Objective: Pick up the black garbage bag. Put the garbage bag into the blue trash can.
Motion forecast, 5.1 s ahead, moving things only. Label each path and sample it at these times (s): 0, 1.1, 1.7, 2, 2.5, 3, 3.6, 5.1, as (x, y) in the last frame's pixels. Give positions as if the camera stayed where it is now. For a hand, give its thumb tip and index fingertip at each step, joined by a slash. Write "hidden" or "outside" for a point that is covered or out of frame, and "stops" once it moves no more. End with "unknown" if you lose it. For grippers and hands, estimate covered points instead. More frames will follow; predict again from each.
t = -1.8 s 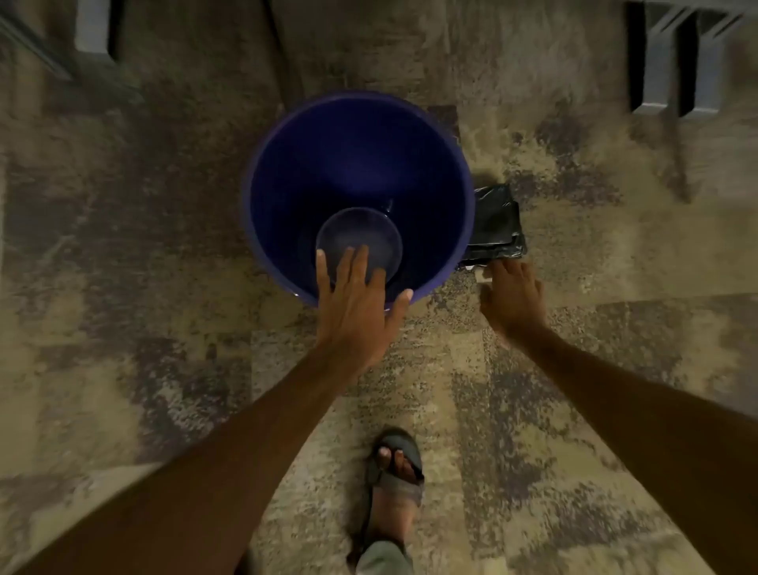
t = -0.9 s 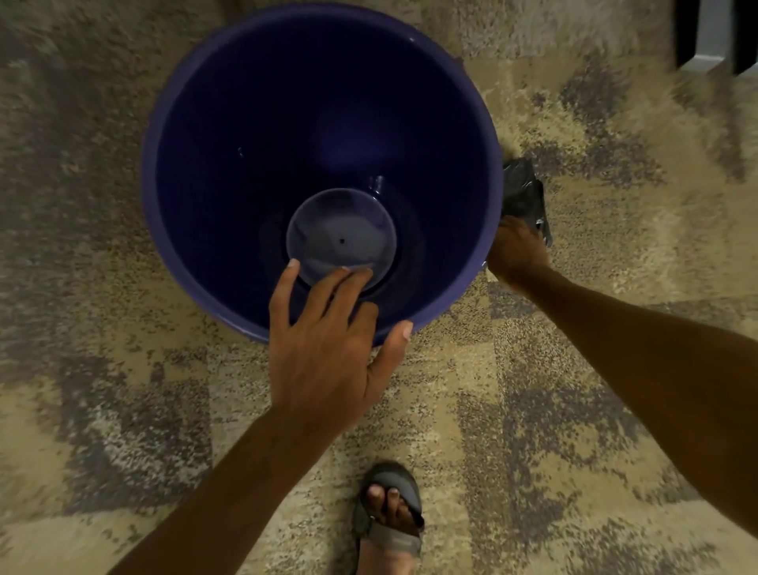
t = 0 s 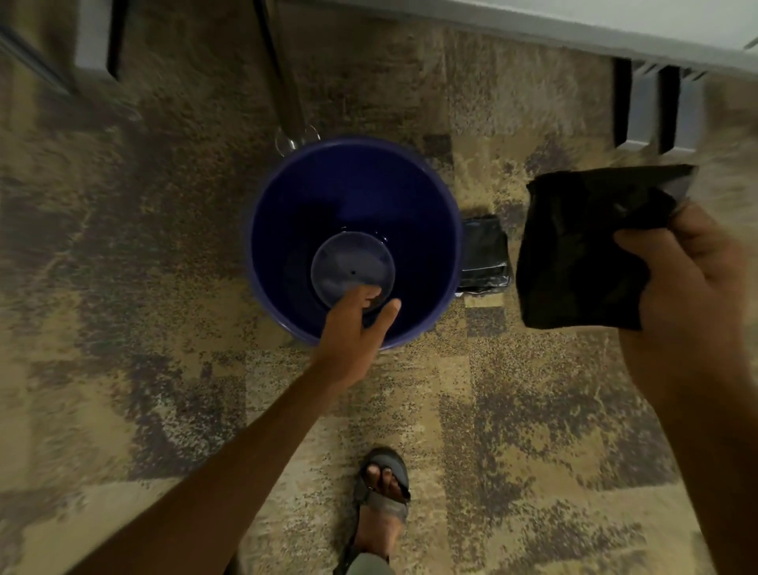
black garbage bag: (596, 247) (290, 268) (305, 289) (287, 287) (279, 256) (286, 241) (307, 298) (363, 311)
left hand: (395, 303)/(385, 294) (280, 252)/(299, 228) (212, 240)/(264, 239) (232, 231)/(268, 227) (233, 228)/(258, 227) (224, 202)/(232, 197) (181, 210)/(201, 215) (216, 240)/(207, 192)
right hand: (619, 226)/(608, 211) (317, 279)/(375, 226) (436, 260)/(423, 243) (401, 247)/(445, 214) (373, 248)/(372, 247) (412, 164)/(419, 156) (448, 217)/(440, 204) (481, 211)/(501, 190)

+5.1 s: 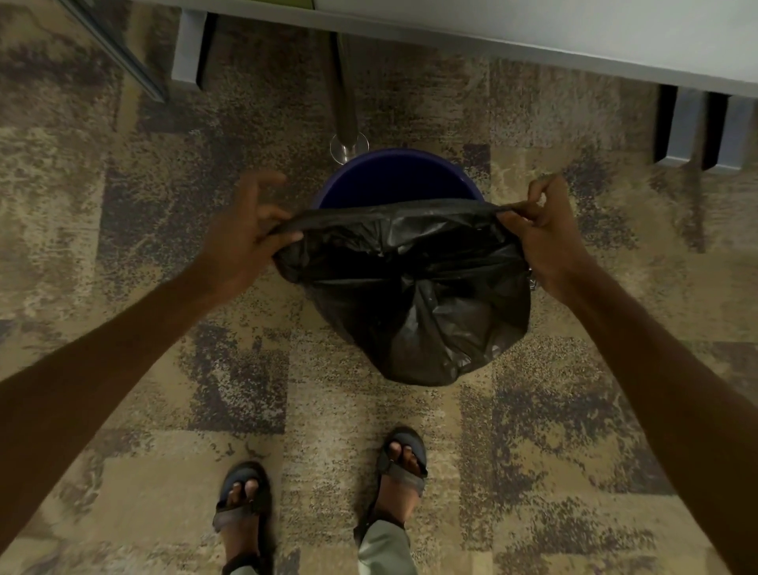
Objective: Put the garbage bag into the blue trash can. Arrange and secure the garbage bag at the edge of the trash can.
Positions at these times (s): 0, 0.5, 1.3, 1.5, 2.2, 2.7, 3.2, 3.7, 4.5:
black garbage bag: (409, 287) (412, 271) (400, 215) (398, 217) (397, 238) stops
left hand: (296, 229)/(294, 192) (307, 206)/(326, 188) (311, 188)/(325, 167) (305, 210)/(315, 194) (313, 264)/(314, 269) (322, 262)/(316, 273) (308, 287)/(316, 286) (322, 303)/(325, 295) (332, 298)/(322, 289)
right hand: (508, 217)/(526, 201) (469, 221)/(465, 196) (455, 161)/(450, 172) (469, 168)/(466, 197) (471, 265)/(470, 266) (483, 275)/(477, 277) (488, 278)/(468, 284) (464, 308)/(455, 309) (482, 310)/(472, 310)

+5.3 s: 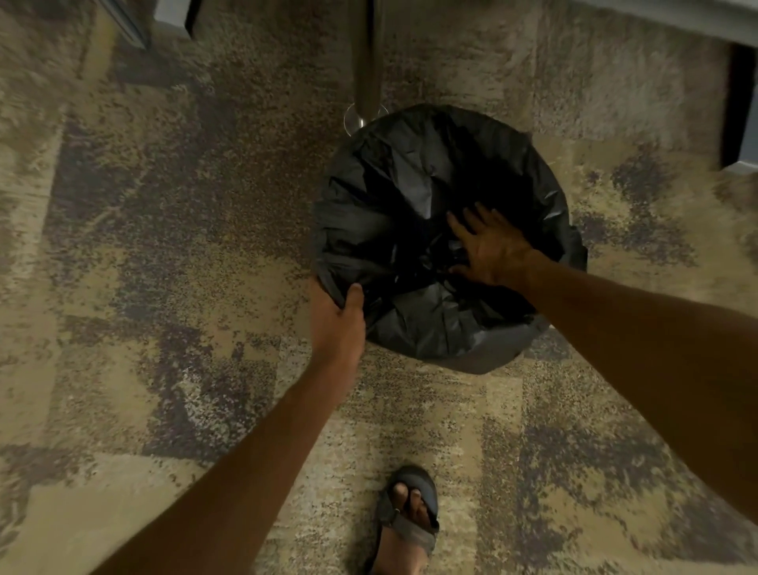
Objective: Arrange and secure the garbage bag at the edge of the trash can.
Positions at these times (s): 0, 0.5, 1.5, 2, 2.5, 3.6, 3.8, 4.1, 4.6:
left hand: (355, 282)/(331, 263) (361, 240)/(357, 212) (363, 283)/(330, 215) (373, 304)/(323, 238) (396, 279)/(388, 233) (285, 285)/(305, 296) (299, 282)/(310, 312) (301, 288)/(309, 317) (299, 266)/(339, 272)
right hand: (448, 267)/(451, 213) (413, 262)/(427, 280) (417, 264)/(406, 242) (402, 296)/(405, 236) (401, 325)/(412, 296) (578, 301)/(547, 303) (564, 275)/(539, 290) (534, 273)/(527, 282) (575, 264)/(539, 281)

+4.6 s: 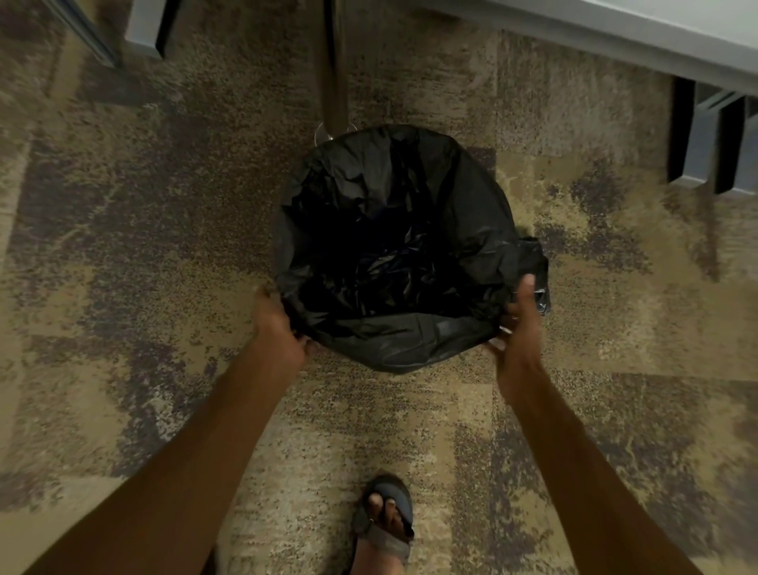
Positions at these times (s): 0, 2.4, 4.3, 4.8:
right hand: (523, 278)/(495, 293) (427, 117)/(422, 144) (527, 293)/(486, 300) (453, 322)/(461, 340)

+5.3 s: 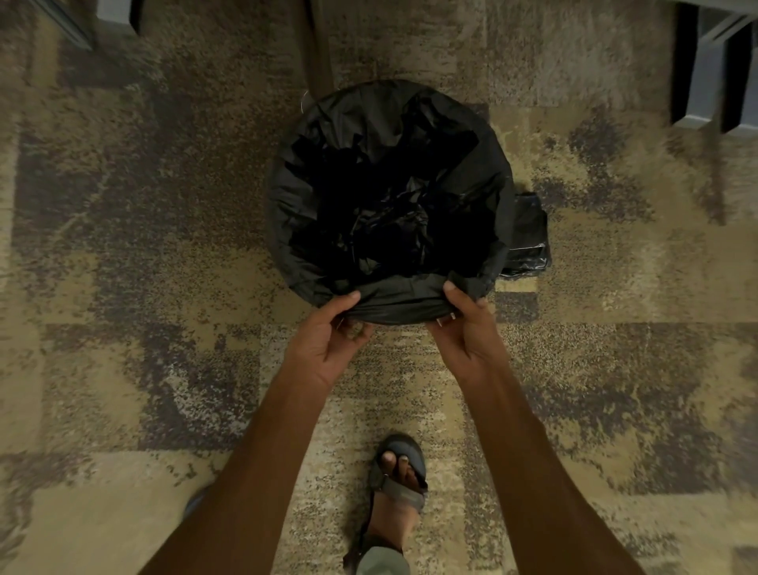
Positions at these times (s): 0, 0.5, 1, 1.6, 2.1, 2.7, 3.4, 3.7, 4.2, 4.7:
blue trash can: (390, 202) (390, 202) (391, 204) (382, 208) (169, 171) outside outside outside outside outside
black garbage bag: (390, 202) (391, 203) (390, 204) (381, 209) (189, 174) outside outside outside outside outside
left hand: (364, 299)/(356, 288) (301, 246)/(263, 250) (307, 259)/(295, 235) (285, 266)/(268, 237) (87, 244)/(89, 230) outside outside outside outside outside
right hand: (438, 287)/(443, 269) (486, 245)/(522, 248) (477, 259)/(493, 236) (479, 257)/(489, 226) (299, 223)/(321, 191) (53, 138)/(75, 105) outside outside outside outside

